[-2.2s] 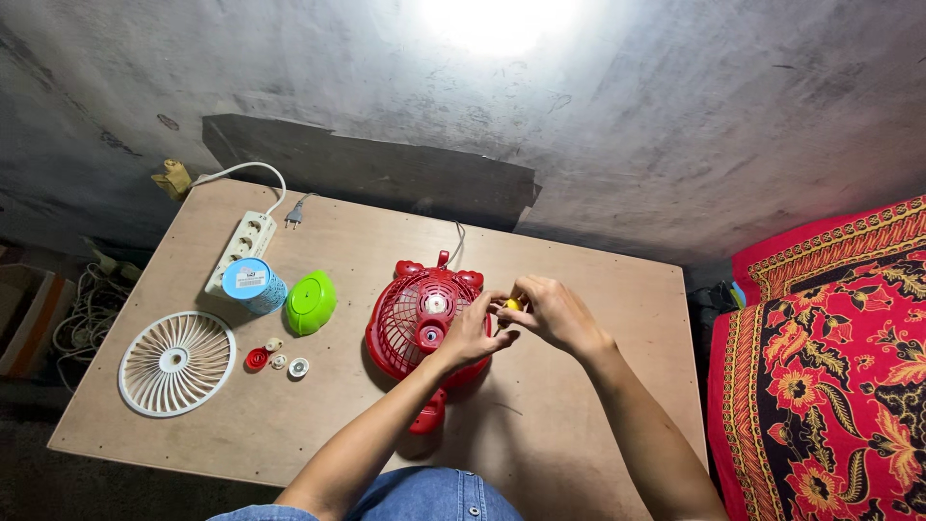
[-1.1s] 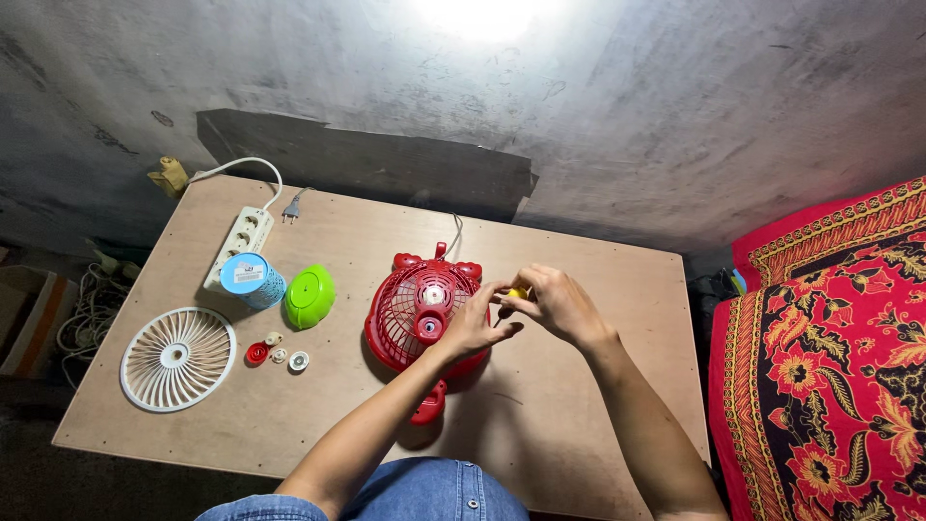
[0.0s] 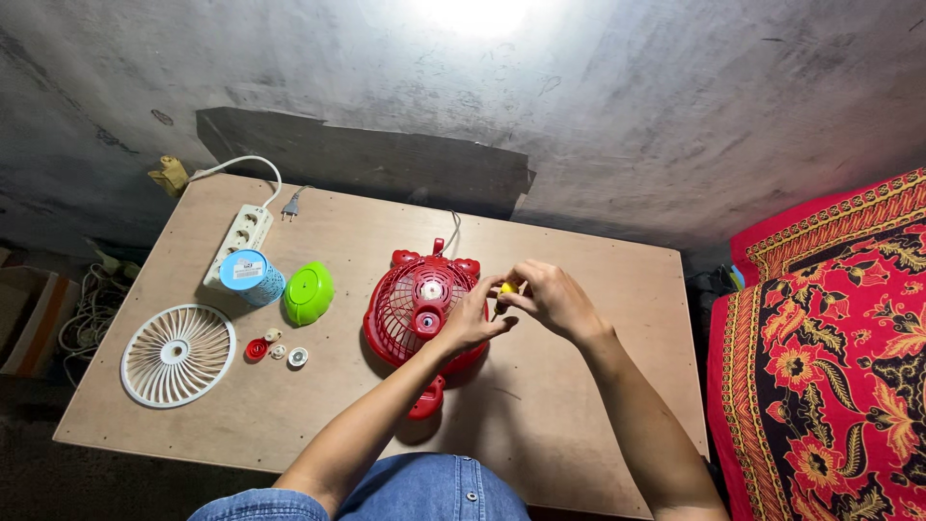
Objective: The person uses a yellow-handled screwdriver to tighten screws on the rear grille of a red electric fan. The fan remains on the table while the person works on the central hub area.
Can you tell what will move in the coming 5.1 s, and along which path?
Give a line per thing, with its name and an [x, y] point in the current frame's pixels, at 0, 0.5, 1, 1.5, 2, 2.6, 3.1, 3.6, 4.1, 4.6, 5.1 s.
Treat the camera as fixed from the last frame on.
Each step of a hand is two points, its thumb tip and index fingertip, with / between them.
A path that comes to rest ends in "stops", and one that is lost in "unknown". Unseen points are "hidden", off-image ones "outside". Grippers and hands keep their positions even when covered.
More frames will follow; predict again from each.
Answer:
right hand: [501, 297]/[512, 284] [499, 297]/[510, 294] [503, 305]/[495, 292] [499, 304]/[496, 272] [500, 295]/[501, 262] [497, 290]/[510, 270] [498, 290]/[523, 279] [500, 292]/[527, 288] [499, 291]/[525, 290] [500, 291]/[517, 285] [501, 292]/[508, 282]

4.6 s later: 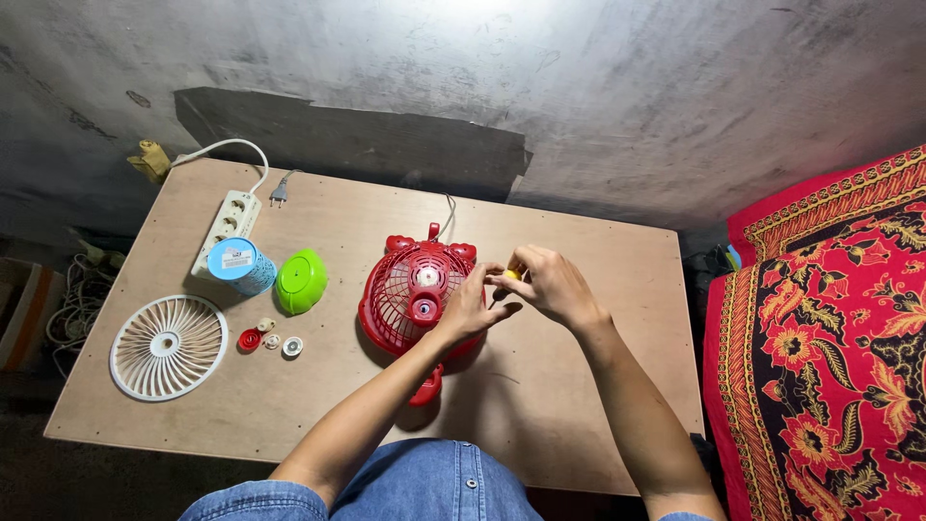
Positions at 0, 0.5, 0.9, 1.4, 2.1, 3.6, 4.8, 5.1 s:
left hand: [514, 307]/[498, 271] [517, 307]/[501, 269] [505, 304]/[506, 290] [504, 301]/[503, 285] [505, 300]/[506, 274] [501, 300]/[497, 284] [502, 299]/[497, 282] [512, 305]/[492, 271]
right hand: [497, 280]/[514, 273] [498, 281]/[505, 270] [500, 292]/[492, 266] [499, 279]/[500, 253] [501, 285]/[493, 268] [492, 284]/[509, 256] [490, 291]/[490, 258] [494, 281]/[510, 270]

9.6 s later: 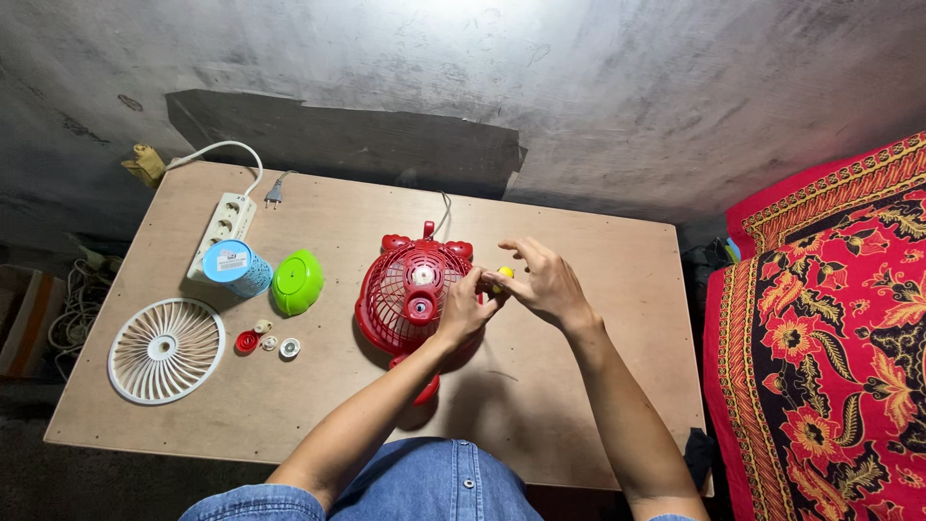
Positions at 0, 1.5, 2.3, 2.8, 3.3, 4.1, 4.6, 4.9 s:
right hand: [489, 275]/[504, 246] [493, 285]/[502, 269] [492, 274]/[512, 261] [489, 277]/[518, 269] [495, 276]/[514, 267] [494, 281]/[496, 251] [489, 276]/[500, 241] [494, 277]/[507, 265]

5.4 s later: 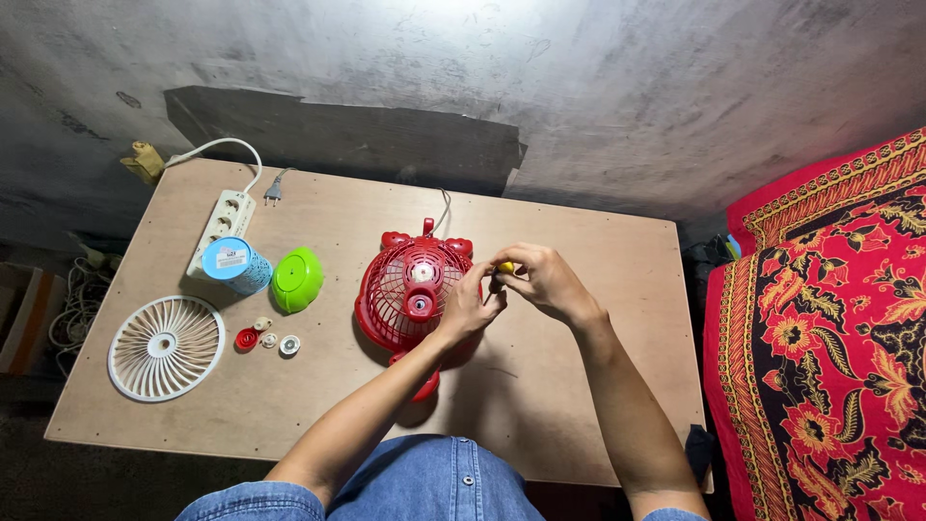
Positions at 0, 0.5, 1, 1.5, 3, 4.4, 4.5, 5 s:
yellow-handled screwdriver: [501, 272] [499, 277] [498, 271] [500, 274] [496, 269] [516, 200] [515, 196] [504, 195]
left hand: [504, 291]/[497, 264] [502, 294]/[498, 277] [501, 290]/[493, 274] [504, 289]/[496, 276] [500, 295]/[494, 270] [452, 231]/[431, 204] [458, 237]/[433, 203] [458, 242]/[437, 199]
right hand: [495, 276]/[492, 261] [495, 286]/[486, 262] [494, 281]/[490, 252] [489, 284]/[496, 254] [493, 278]/[494, 258] [512, 196]/[525, 185] [511, 193]/[522, 184] [494, 195]/[503, 185]

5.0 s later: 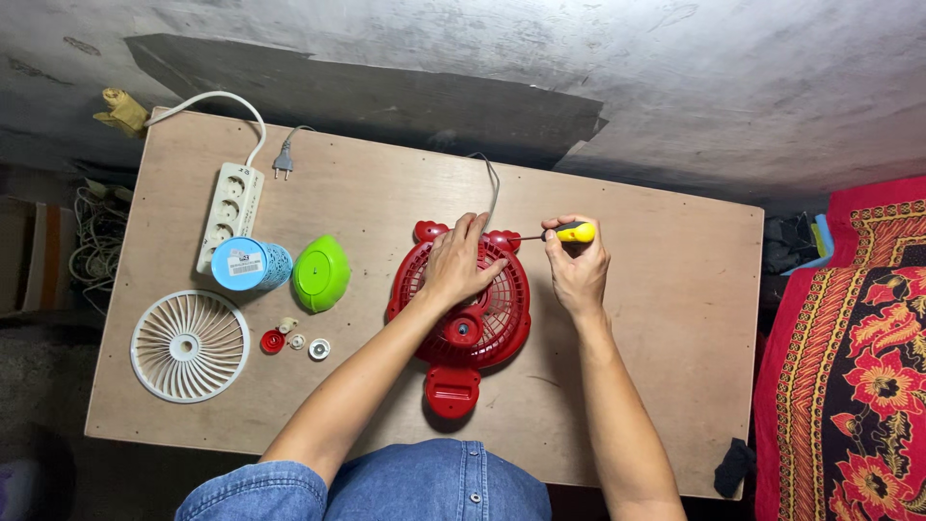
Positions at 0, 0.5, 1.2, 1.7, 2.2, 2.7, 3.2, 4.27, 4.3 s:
yellow-handled screwdriver: [561, 233] [517, 235] [511, 222] [519, 224] [517, 224] [512, 233] [515, 228] stops
left hand: [502, 264]/[479, 213] [494, 284]/[472, 237] [510, 244]/[505, 227] [522, 248]/[506, 218] [517, 251]/[508, 217] [512, 251]/[512, 237] [513, 247]/[508, 229] stops
right hand: [549, 232]/[561, 220] [510, 246]/[504, 215] [491, 219]/[526, 219] [504, 219]/[528, 218] [509, 225]/[516, 213] [509, 239]/[501, 219] [505, 227]/[513, 202] [508, 226]/[526, 206] [508, 226]/[522, 200]

